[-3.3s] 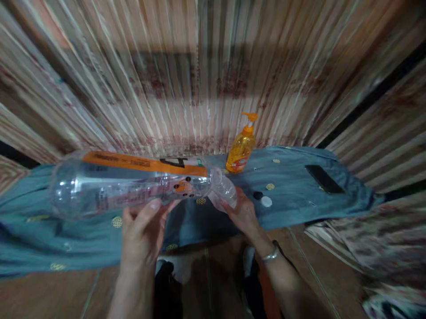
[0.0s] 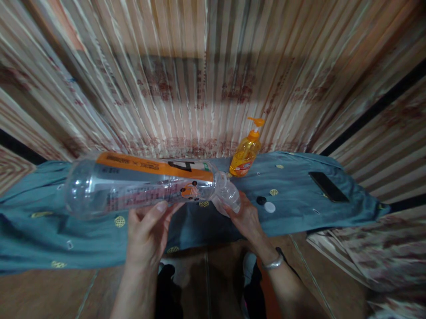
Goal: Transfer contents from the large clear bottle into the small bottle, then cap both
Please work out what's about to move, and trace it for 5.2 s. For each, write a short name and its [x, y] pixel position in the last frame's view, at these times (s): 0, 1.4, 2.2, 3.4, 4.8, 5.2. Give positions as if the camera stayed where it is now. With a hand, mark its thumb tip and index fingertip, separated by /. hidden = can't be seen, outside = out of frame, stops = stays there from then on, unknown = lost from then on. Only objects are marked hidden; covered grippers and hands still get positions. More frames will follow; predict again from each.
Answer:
left hand: [172, 198]/[162, 212] [170, 200]/[162, 195] [170, 200]/[163, 199] [170, 200]/[165, 196] [171, 202]/[159, 218] [169, 200]/[164, 200]

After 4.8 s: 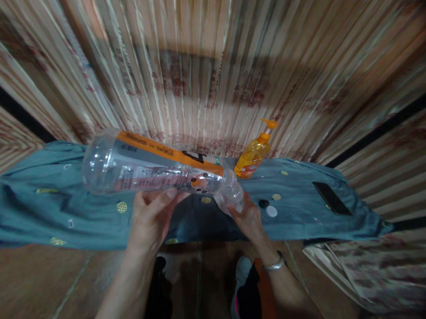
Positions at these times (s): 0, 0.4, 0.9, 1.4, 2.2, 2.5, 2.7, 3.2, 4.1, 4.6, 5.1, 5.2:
left hand: [181, 188]/[166, 204] [179, 186]/[172, 187] [181, 187]/[173, 186] [181, 186]/[172, 189] [182, 186]/[174, 183] [181, 186]/[173, 187] [181, 186]/[172, 186] [181, 186]/[172, 186] [180, 185]/[174, 187] [181, 186]/[173, 192] [180, 186]/[176, 184] [181, 185]/[176, 183]

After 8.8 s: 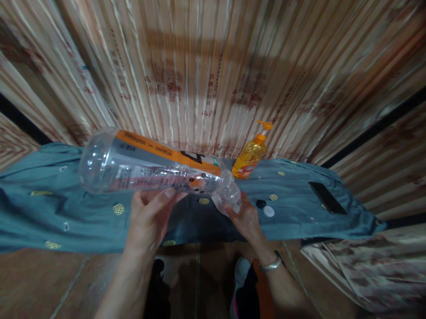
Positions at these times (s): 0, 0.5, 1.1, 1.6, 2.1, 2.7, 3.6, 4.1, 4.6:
left hand: [179, 188]/[170, 193] [181, 188]/[171, 192] [180, 186]/[171, 195] [177, 187]/[159, 210] [183, 187]/[169, 206] [197, 190]/[183, 184] [194, 190]/[183, 189] [194, 189]/[183, 182] [195, 188]/[184, 180]

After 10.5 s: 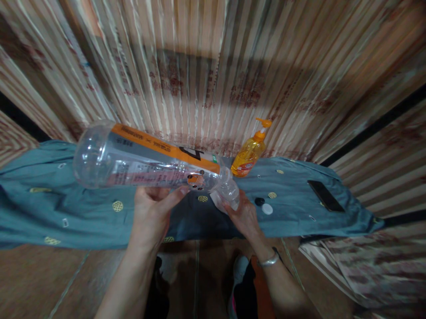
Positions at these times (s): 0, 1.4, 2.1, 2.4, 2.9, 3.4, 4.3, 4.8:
large clear bottle with orange label: [149, 161] [153, 163] [157, 157] [157, 155] stops
left hand: [192, 185]/[181, 176] [192, 182]/[178, 184] [193, 178]/[182, 175] [193, 177]/[182, 177] [196, 178]/[179, 171] stops

